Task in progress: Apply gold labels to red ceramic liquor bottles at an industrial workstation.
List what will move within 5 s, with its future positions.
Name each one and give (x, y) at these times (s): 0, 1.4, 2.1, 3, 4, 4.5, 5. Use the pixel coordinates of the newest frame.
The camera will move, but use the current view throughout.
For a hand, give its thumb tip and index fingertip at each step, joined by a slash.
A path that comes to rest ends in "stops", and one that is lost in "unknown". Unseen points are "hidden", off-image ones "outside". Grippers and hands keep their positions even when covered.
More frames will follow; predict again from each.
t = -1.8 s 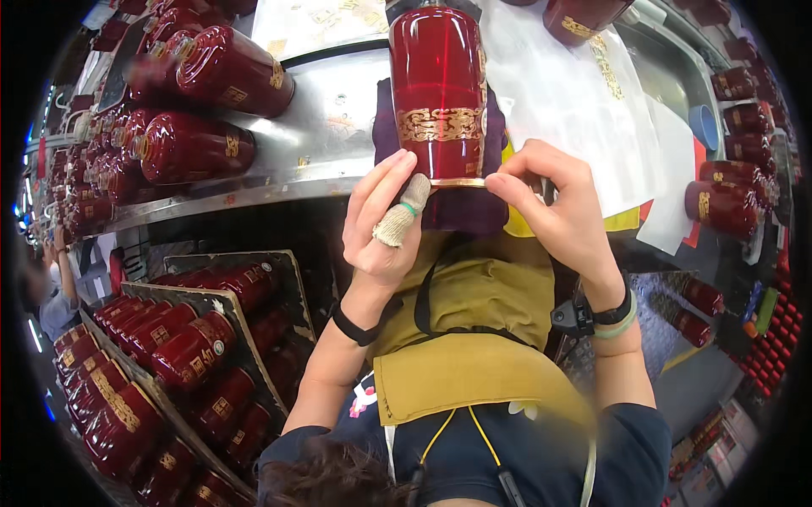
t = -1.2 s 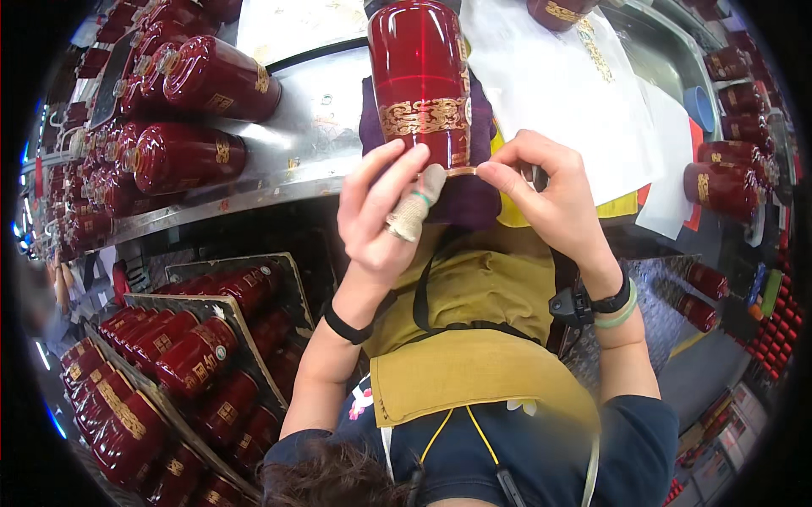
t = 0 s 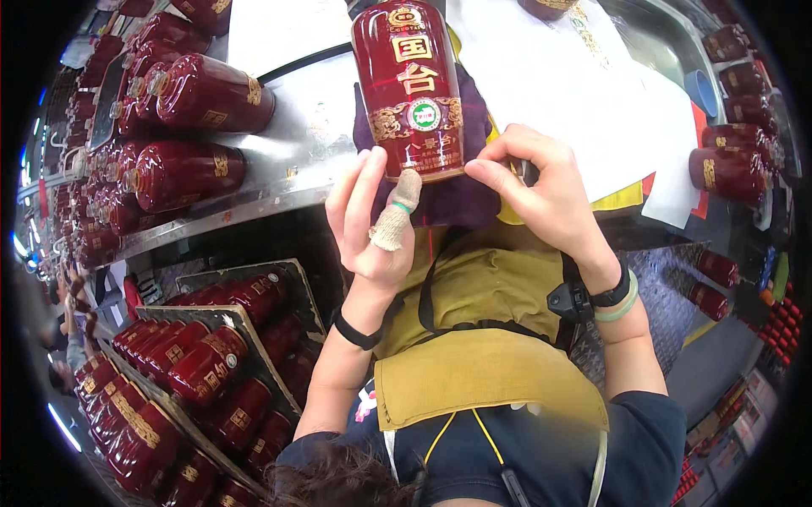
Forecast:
thin gold label strip: (441, 175) (440, 175) (439, 175) (438, 174) (440, 174) (424, 177) (429, 177)
dark green scraper card: (525, 171) (525, 173) (525, 174) (524, 173) (517, 173) (503, 165) (504, 163)
left hand: (403, 178)/(387, 161) (406, 172)/(398, 155) (406, 172)/(396, 155) (401, 178)/(390, 160) (414, 176)/(412, 164) (400, 178)/(382, 160) (402, 180)/(380, 161)
right hand: (474, 171)/(483, 164) (471, 169)/(482, 164) (471, 172)/(479, 166) (469, 169)/(479, 165) (460, 170)/(471, 165) (445, 170)/(464, 162) (450, 167)/(459, 162)

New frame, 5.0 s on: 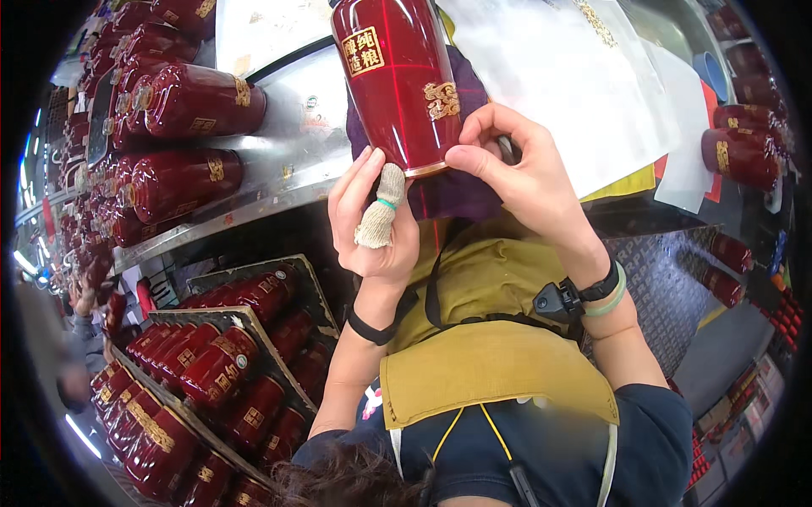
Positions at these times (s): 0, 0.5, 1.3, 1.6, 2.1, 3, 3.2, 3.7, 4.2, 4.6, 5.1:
thin gold label strip: (426, 169) (410, 171) (412, 168) hidden hidden (418, 167) (418, 170) (418, 165) stops
dark green scraper card: (506, 150) (507, 160) (464, 185) (467, 188) (465, 190) (486, 177) (476, 198) (538, 160) (511, 119) (513, 105) (499, 106)
left hand: (399, 173)/(374, 155) (423, 181)/(382, 155) (401, 159)/(382, 123) (428, 162)/(424, 125) (417, 153)/(438, 122) (413, 163)/(376, 118) (420, 160)/(362, 116) (392, 167)/(356, 119) (408, 165)/(355, 105) (394, 131)/(376, 86) (392, 129)/(389, 99)
right hand: (448, 157)/(458, 150) (490, 135)/(480, 119) (464, 156)/(467, 145) (468, 154)/(471, 143) (466, 157)/(469, 147) (487, 145)/(488, 139) (472, 161)/(474, 154) (538, 131)/(532, 114) (518, 113)/(507, 89) (449, 118)/(460, 63) (437, 141)/(448, 72)

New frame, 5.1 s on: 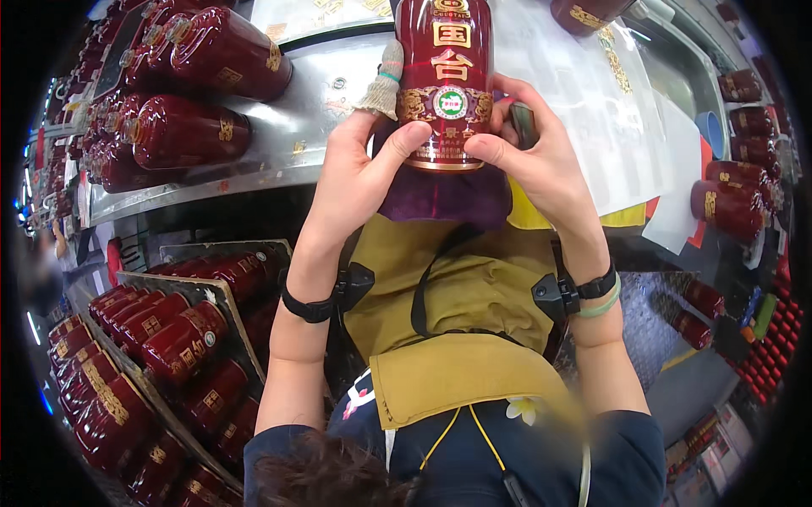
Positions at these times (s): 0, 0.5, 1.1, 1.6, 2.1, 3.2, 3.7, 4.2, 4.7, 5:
red liquor bottle with gold lettering: (444, 79) (443, 85) (450, 90) (448, 94) (447, 94) (444, 89) (443, 86) (440, 86) stops
left hand: (424, 124)/(423, 96) (404, 117)/(409, 90) (432, 138)/(417, 87) (430, 132)/(421, 84) (416, 117)/(408, 73) (410, 119)/(404, 75) (411, 122)/(404, 69) (410, 124)/(401, 80) (408, 125)/(402, 84) (405, 119)/(400, 90)
right hand: (463, 144)/(479, 85) (486, 128)/(489, 81) (474, 140)/(487, 80) (471, 137)/(487, 79) (480, 136)/(492, 77) (477, 167)/(483, 86) (480, 167)/(485, 86) (475, 169)/(482, 86) (478, 152)/(478, 87) (461, 145)/(474, 85)

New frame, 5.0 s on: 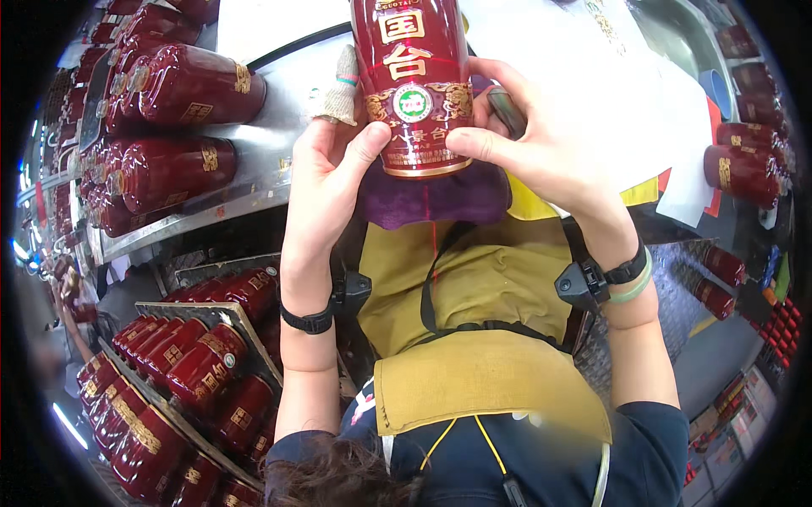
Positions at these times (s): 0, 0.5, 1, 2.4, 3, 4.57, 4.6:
red liquor bottle with gold lettering: (412, 82) (414, 75) (422, 65) (429, 75) (429, 87) (439, 72) (448, 59)
thin gold label strip: (426, 172) (428, 167) (432, 156) (440, 167) (437, 175) (458, 205) (468, 206)
dark green scraper card: (506, 112) (505, 104) (502, 97) (512, 98) (513, 106) (544, 158) (562, 156)
left hand: (382, 122)/(375, 90) (385, 118)/(377, 83) (400, 112)/(382, 69) (415, 146)/(396, 92) (411, 144)/(387, 81) outside/(406, 2) outside
right hand: (446, 142)/(454, 71) (449, 145)/(455, 75) (449, 143)/(454, 71) (468, 157)/(469, 77) (463, 163)/(462, 83) (452, 195)/(531, 15) (457, 195)/(554, 0)

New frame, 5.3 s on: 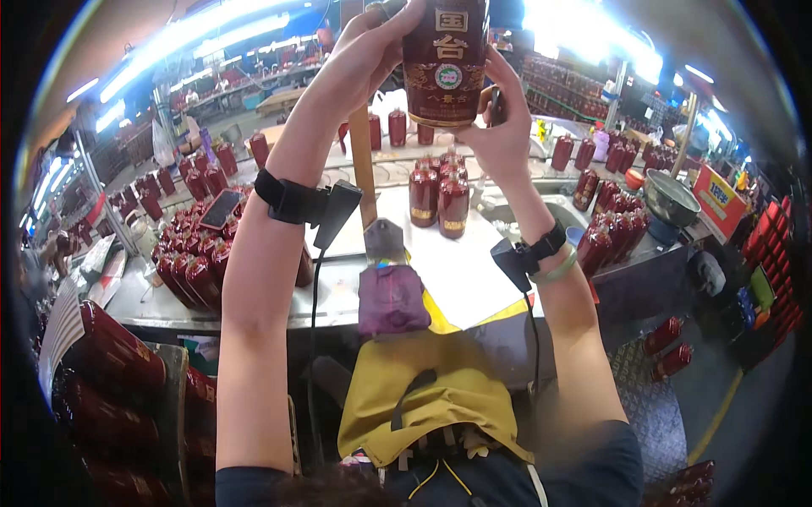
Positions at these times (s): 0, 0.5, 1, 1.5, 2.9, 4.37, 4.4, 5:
red liquor bottle with gold lettering: (447, 53) (437, 35) (408, 117) (392, 281) (386, 271) stops
thin gold label strip: (441, 123) (434, 89) (416, 172) (402, 318) (390, 310) (392, 307) (393, 307) (406, 304)
dark green scraper card: (496, 108) (486, 79) (455, 149) (424, 296) (428, 283) stops
left hand: (405, 4)/(424, 10) outside (381, 77)/(382, 86) (374, 252)/(380, 266) (390, 315)/(378, 297) (397, 312)/(383, 291) (399, 312)/(385, 291) (399, 290)/(377, 266)
right hand: (438, 118)/(485, 52) (426, 93)/(472, 27) (407, 179)/(439, 107) (397, 322)/(413, 274) (406, 298)/(408, 266) (403, 294)/(408, 266) (404, 294)/(408, 266) (414, 281)/(411, 269)

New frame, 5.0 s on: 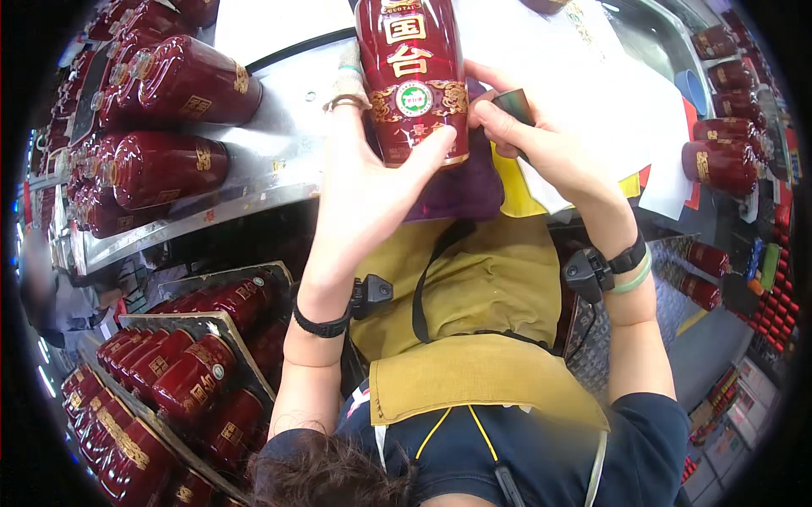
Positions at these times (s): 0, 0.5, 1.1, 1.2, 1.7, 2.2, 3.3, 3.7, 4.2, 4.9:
red liquor bottle with gold lettering: (411, 79) (414, 78) (417, 80) (418, 82) (414, 77) (407, 92) (675, 321) (687, 314) hidden hidden
thin gold label strip: (453, 160) (432, 167) (429, 162) (430, 163) (426, 164) (422, 186) hidden hidden hidden hidden
dark green scraper card: (513, 109) (508, 113) (505, 112) (506, 113) (517, 108) (564, 92) hidden hidden hidden hidden
left hand: (440, 135)/(385, 68) (456, 146)/(417, 91) (400, 138)/(370, 68) (405, 141)/(375, 68) (365, 111)/(359, 67) (407, 38)/(407, 29) (286, 148)/(284, 102) (268, 186)/(261, 140) (161, 172)/(138, 150) (76, 162)/(71, 158)
right hand: (474, 112)/(461, 69) (464, 113)/(456, 74) (450, 138)/(456, 67) (453, 143)/(458, 69) (478, 134)/(467, 66) (516, 80)/(501, 62) (689, 330)/(688, 331) (702, 323)/(702, 322) (728, 304)/(726, 305) (673, 189)/(673, 185)

